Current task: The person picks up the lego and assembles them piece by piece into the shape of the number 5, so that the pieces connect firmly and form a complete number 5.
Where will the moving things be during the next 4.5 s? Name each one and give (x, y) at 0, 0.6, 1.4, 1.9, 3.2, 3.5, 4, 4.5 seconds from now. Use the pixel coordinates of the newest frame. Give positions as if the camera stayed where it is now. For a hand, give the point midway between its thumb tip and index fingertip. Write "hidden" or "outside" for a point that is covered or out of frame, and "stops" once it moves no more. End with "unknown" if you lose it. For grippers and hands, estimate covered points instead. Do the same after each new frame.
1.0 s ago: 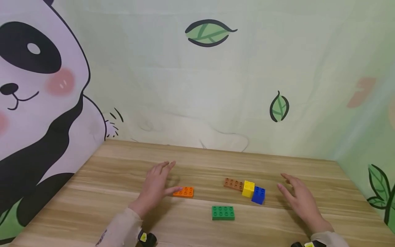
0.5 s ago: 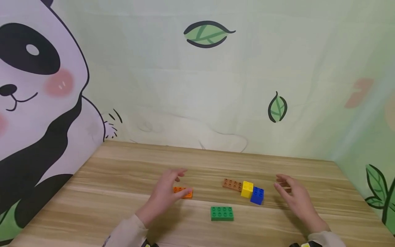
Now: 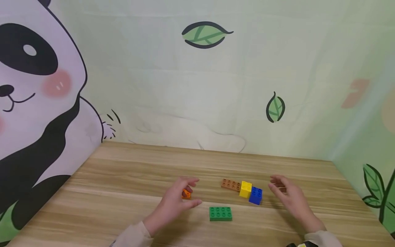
left hand: (198, 185) (204, 193) (213, 201) (213, 205) stops
right hand: (262, 175) (258, 177) (250, 182) stops

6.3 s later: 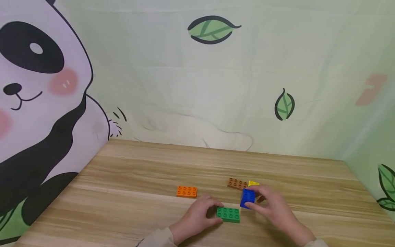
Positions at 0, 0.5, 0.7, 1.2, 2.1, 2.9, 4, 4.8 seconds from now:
blue square brick: (248, 199) (243, 203) (241, 204) (237, 207) (235, 209) stops
right hand: (240, 191) (234, 196) (232, 197) (229, 199) (226, 202) stops

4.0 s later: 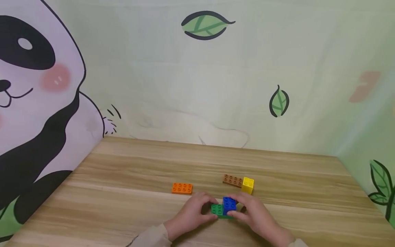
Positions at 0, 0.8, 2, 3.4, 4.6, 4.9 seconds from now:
left hand: (214, 204) (215, 204) (214, 200) (184, 182) stops

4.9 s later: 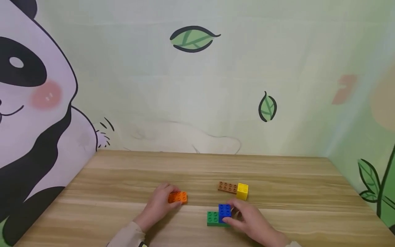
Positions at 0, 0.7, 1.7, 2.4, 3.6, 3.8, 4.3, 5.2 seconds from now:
orange flat brick: (178, 197) (187, 194) (203, 203) (217, 204) (220, 207) stops
left hand: (180, 192) (189, 190) (204, 197) (218, 198) (221, 200) stops

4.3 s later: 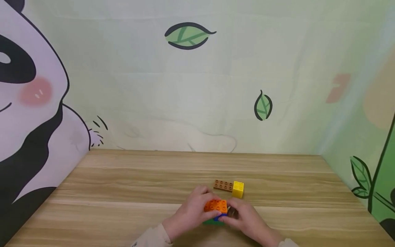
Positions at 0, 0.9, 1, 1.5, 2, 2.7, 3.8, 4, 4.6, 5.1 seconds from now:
left hand: (217, 200) (217, 200) (217, 200) (216, 198) (212, 197) (206, 197) (205, 200) stops
right hand: (215, 207) (216, 207) (216, 207) (216, 208) (216, 207) (220, 203) (237, 183) stops

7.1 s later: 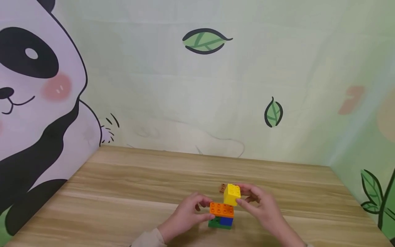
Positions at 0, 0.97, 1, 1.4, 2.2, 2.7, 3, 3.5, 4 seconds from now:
yellow square brick: (232, 195) (219, 201) (219, 201) (218, 202) stops
right hand: (230, 187) (216, 192) (215, 192) (215, 193) (212, 195) stops

